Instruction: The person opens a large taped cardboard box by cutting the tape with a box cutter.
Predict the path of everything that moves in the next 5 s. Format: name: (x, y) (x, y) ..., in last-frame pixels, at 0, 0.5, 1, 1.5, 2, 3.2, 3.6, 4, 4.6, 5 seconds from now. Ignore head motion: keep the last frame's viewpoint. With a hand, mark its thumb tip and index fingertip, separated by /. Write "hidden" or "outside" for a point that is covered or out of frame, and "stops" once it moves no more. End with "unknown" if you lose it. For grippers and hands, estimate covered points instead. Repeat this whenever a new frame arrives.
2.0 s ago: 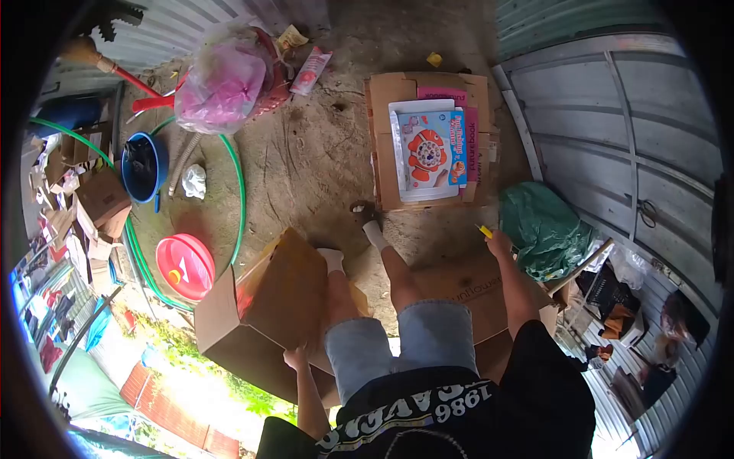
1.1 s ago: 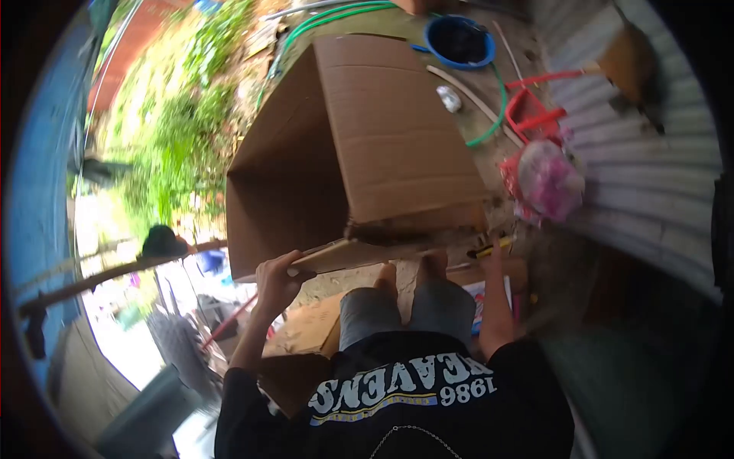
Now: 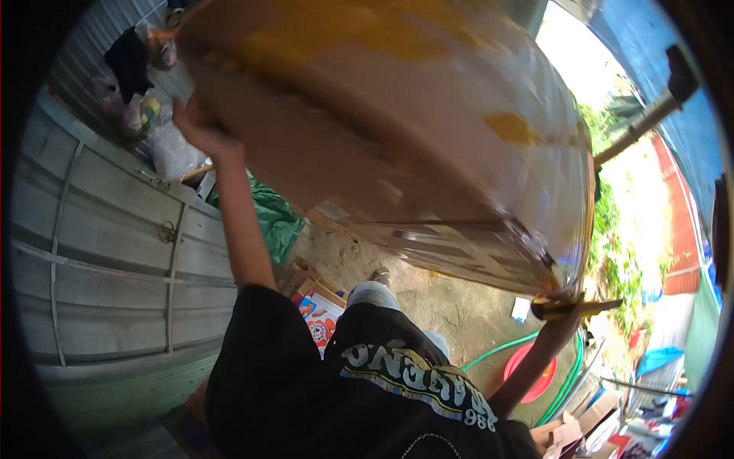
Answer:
large yellow-taped cardboard box: (401, 143) (304, 143) (325, 152) (355, 129) (370, 121) (370, 112) (369, 107) (364, 110) (376, 99) (375, 104)
yellow box cutter: (577, 308) (468, 160) (463, 154) (454, 146) (451, 131) (446, 121) (427, 96) (428, 92) (405, 195) (456, 110)
left hand: (170, 107)/(208, 72) (179, 175)/(188, 167) (205, 176)/(216, 175) (270, 128)/(250, 127) (288, 112)/(267, 112) (401, 141)/(407, 136) (395, 154)/(398, 149) (375, 160)/(375, 157) (402, 92)/(406, 93) (395, 131)/(415, 121)
right hand: (579, 300)/(579, 288) (452, 156)/(448, 159) (455, 156)/(451, 161) (438, 145)/(441, 148) (438, 136)/(441, 139) (441, 130)/(443, 127) (424, 100)/(426, 104) (425, 96)/(428, 99) (404, 201)/(408, 197) (435, 108)/(452, 117)

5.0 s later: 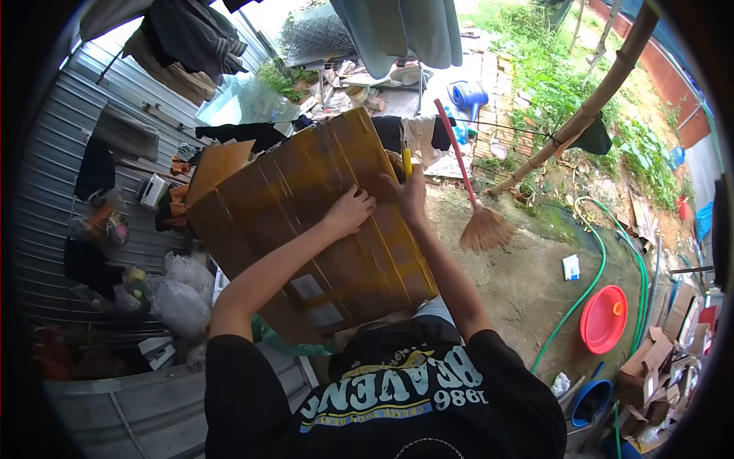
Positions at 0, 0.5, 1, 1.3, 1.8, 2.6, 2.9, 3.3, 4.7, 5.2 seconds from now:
large yellow-taped cardboard box: (315, 218) (309, 222) (318, 212) (321, 216) (345, 215) (358, 217) (359, 219) (363, 238) (366, 236) (368, 230)
yellow box cutter: (407, 161) (379, 151) (358, 154) (373, 191) (405, 256) (402, 271) (396, 271) (420, 326) (399, 297) (411, 321)
left hand: (355, 231)/(370, 204) (353, 225)/(359, 215) (342, 246)/(355, 234) (312, 272)/(318, 257) (363, 236)/(379, 219) (363, 241)/(362, 235) (358, 240)/(357, 233) (356, 238)/(358, 231) (356, 257)/(360, 250) (362, 256)/(360, 247)
right hand: (382, 177)/(408, 170) (360, 168)/(384, 156) (357, 161)/(371, 165) (371, 198)/(387, 199) (406, 264)/(418, 261) (409, 278)/(409, 269) (405, 283)/(403, 273) (424, 332)/(422, 321) (399, 303)/(405, 300) (417, 325)/(416, 324)

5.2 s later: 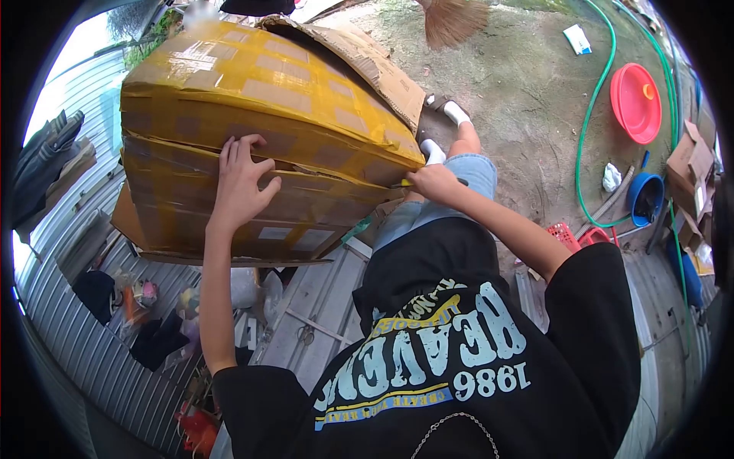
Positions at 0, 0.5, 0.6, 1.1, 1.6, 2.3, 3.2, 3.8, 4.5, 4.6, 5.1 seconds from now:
large yellow-taped cardboard box: (262, 143) (254, 150) (255, 151) (260, 163) (258, 169) (232, 189) (243, 159) (201, 199) (173, 185) (171, 182) (162, 179)
yellow box cutter: (406, 182) (367, 162) (369, 164) (358, 184) (379, 184) (318, 74) outside (107, 100) (104, 159) (102, 155) (100, 110)
left hand: (276, 178)/(268, 169) (310, 190)/(305, 167) (316, 188)/(313, 168) (303, 201)/(308, 190) (301, 203)/(306, 191) (319, 185)/(321, 175) (344, 127)/(347, 134) (298, 133)/(264, 142) (183, 95)/(155, 116) (181, 97)/(157, 114) (172, 102)/(158, 110)
right hand: (415, 184)/(414, 182) (364, 175)/(369, 169) (364, 172)/(367, 165) (363, 190)/(366, 183) (390, 186)/(389, 179) (313, 113)/(323, 70) outside (108, 98)/(104, 98) (98, 147)/(99, 152) (96, 140)/(99, 145) (99, 88)/(95, 102)

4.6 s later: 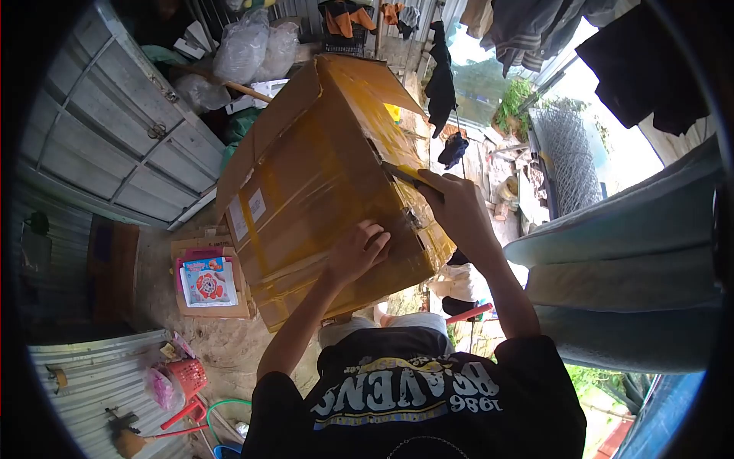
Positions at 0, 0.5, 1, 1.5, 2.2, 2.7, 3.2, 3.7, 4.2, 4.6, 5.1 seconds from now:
large yellow-taped cardboard box: (333, 193) (339, 193) (346, 192) (347, 190) (340, 181) (384, 170) (395, 183) (389, 180) (382, 180) (388, 184) (388, 178)
yellow box cutter: (409, 176) (434, 228) (488, 267) (435, 213) (443, 227) (461, 245) (432, 248) (431, 250) (446, 256) (435, 245) (438, 244)
left hand: (385, 249)/(389, 233) (387, 246)/(387, 243) (390, 252)/(403, 236) (386, 238)/(400, 223) (376, 247)/(387, 232) (416, 221)/(421, 183) (408, 218)/(411, 198) (407, 224)/(409, 200) (407, 219)/(401, 202) (408, 220)/(402, 203) (403, 218)/(410, 208)
right hand: (425, 187)/(423, 175) (448, 249)/(448, 228) (496, 285)/(502, 265) (411, 242)/(446, 210) (446, 239)/(450, 226) (450, 250)/(455, 247) (434, 259)/(446, 251) (429, 259)/(444, 261) (443, 265)/(455, 263) (433, 254)/(447, 257) (437, 252)/(448, 251)

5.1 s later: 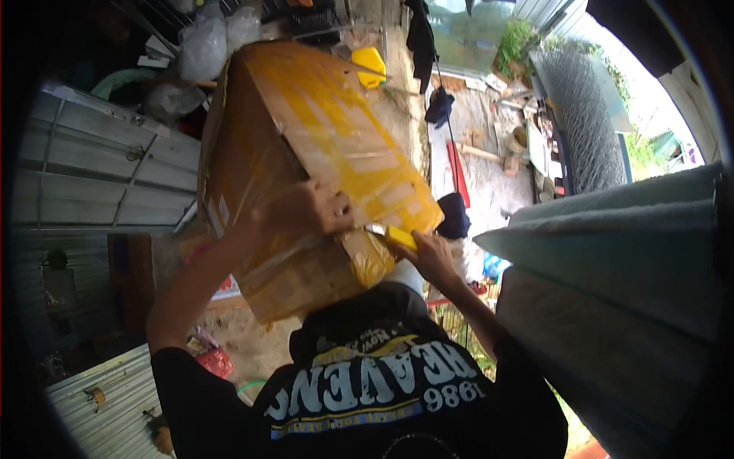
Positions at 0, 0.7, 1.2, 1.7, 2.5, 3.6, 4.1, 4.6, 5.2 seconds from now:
large yellow-taped cardboard box: (310, 178) (314, 175) (312, 178) (307, 191) (322, 190) (249, 249) (217, 334) (279, 442) (309, 423)
yellow box cutter: (398, 236) (420, 218) (434, 203) (472, 215) hidden hidden hidden (256, 356) (270, 348)
left hand: (335, 220)/(340, 208) (335, 192)/(345, 185) (214, 157)/(220, 156) (256, 292)/(246, 280) (256, 284)/(261, 282) (103, 374)/(116, 370) outside outside outside
right hand: (395, 247)/(413, 243) (419, 227)/(434, 221) (432, 205)/(444, 211) (472, 217)/(477, 226) (459, 189)/(472, 191) (435, 206)/(446, 206) (342, 248)/(353, 242) (264, 366)/(271, 358) (276, 354)/(281, 346)

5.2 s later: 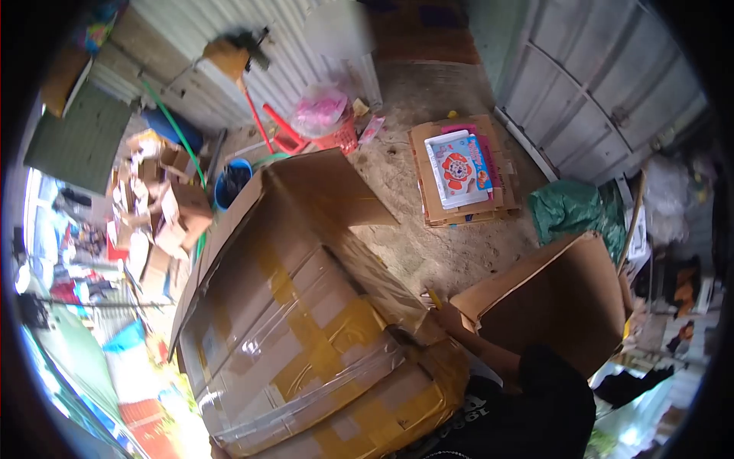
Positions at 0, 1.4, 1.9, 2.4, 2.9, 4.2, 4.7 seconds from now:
large yellow-taped cardboard box: (310, 321) (325, 256) (315, 250) (315, 250) (303, 251) (310, 239) (302, 231)
yellow box cutter: (434, 299) hidden (418, 235) (362, 275) (305, 288) (357, 216) (360, 196)
left hand: (207, 417)/(224, 421) (256, 330)/(260, 331) (364, 319)/(351, 316) (336, 314)/(319, 308) (332, 312)/(319, 305) (300, 300)/(307, 299) (286, 278)/(291, 278)
right hand: (429, 311)/(436, 314) (413, 210)/(414, 212) (412, 245)/(417, 245) (364, 279)/(365, 269) (313, 291)/(303, 281) (357, 222)/(360, 216) (360, 199)/(366, 197)

